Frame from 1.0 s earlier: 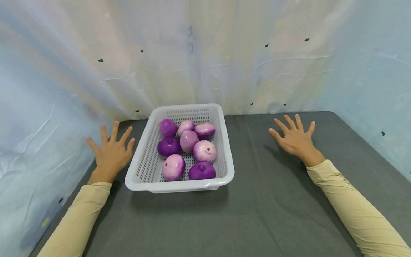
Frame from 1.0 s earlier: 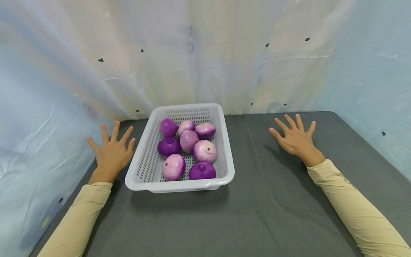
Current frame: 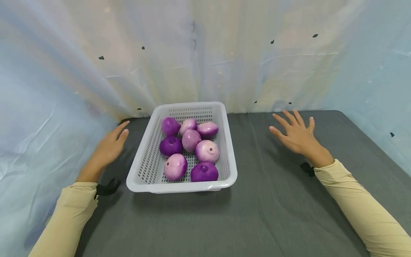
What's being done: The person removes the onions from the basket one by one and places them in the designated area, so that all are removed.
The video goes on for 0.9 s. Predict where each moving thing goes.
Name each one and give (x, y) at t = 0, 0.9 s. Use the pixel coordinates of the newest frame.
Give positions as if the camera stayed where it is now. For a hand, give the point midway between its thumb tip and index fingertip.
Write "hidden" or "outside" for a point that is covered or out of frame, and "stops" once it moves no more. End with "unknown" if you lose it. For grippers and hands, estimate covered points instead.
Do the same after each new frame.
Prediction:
left hand: (126, 125) (141, 144)
right hand: (270, 121) (193, 159)

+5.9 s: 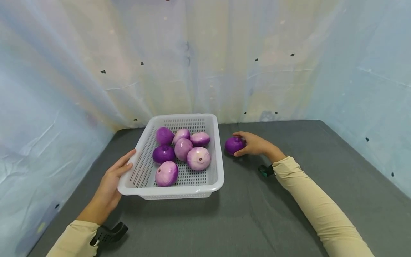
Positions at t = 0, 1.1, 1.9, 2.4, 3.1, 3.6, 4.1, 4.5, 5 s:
purple onion with pale underside: (198, 158) (198, 158) (198, 158) (199, 159) (194, 168) (189, 175) (185, 180) (186, 181) (189, 176)
right hand: (232, 145) (224, 138) (212, 141) (192, 155) (190, 162) (189, 177) (189, 179) (182, 184) (182, 175)

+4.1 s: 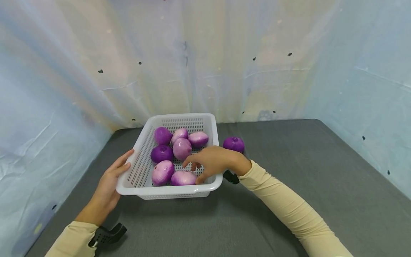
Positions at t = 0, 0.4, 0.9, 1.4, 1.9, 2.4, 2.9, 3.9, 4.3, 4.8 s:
purple onion with pale underside: (184, 179) (185, 180) (188, 175) (189, 174) (190, 175) (192, 164) (203, 160) (214, 153) (214, 152) (219, 147)
right hand: (188, 178) (181, 184) (181, 175) (184, 178) (183, 179) (187, 167) (198, 161) (212, 154) (214, 153) (218, 147)

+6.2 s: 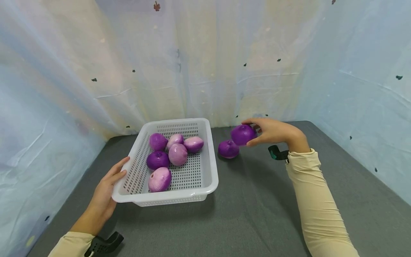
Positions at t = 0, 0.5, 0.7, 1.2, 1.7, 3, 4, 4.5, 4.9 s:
purple onion with pale underside: (243, 135) (250, 137) (251, 140) (252, 144) (253, 144) (256, 148) stops
right hand: (242, 134) (248, 137) (249, 139) (250, 143) (251, 143) (248, 138) (214, 147) (200, 158) (193, 164)

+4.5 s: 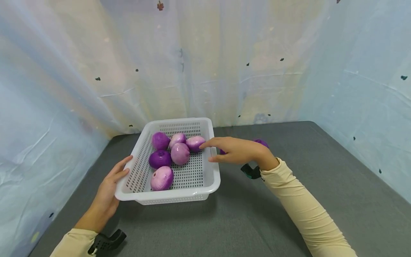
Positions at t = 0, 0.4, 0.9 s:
right hand: (202, 157) (195, 164) (179, 157)

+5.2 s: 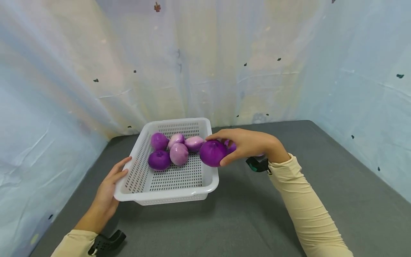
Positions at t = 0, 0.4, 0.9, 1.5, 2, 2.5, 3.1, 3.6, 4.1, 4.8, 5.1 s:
purple onion with pale underside: (214, 153) (223, 146) (233, 140) (246, 133) (257, 131) (265, 132) (272, 136) (275, 141) (277, 145) stops
right hand: (211, 154) (219, 145) (229, 139) (243, 132) (255, 129) (263, 130) (268, 134) (271, 139) (274, 143) (276, 144) (276, 140)

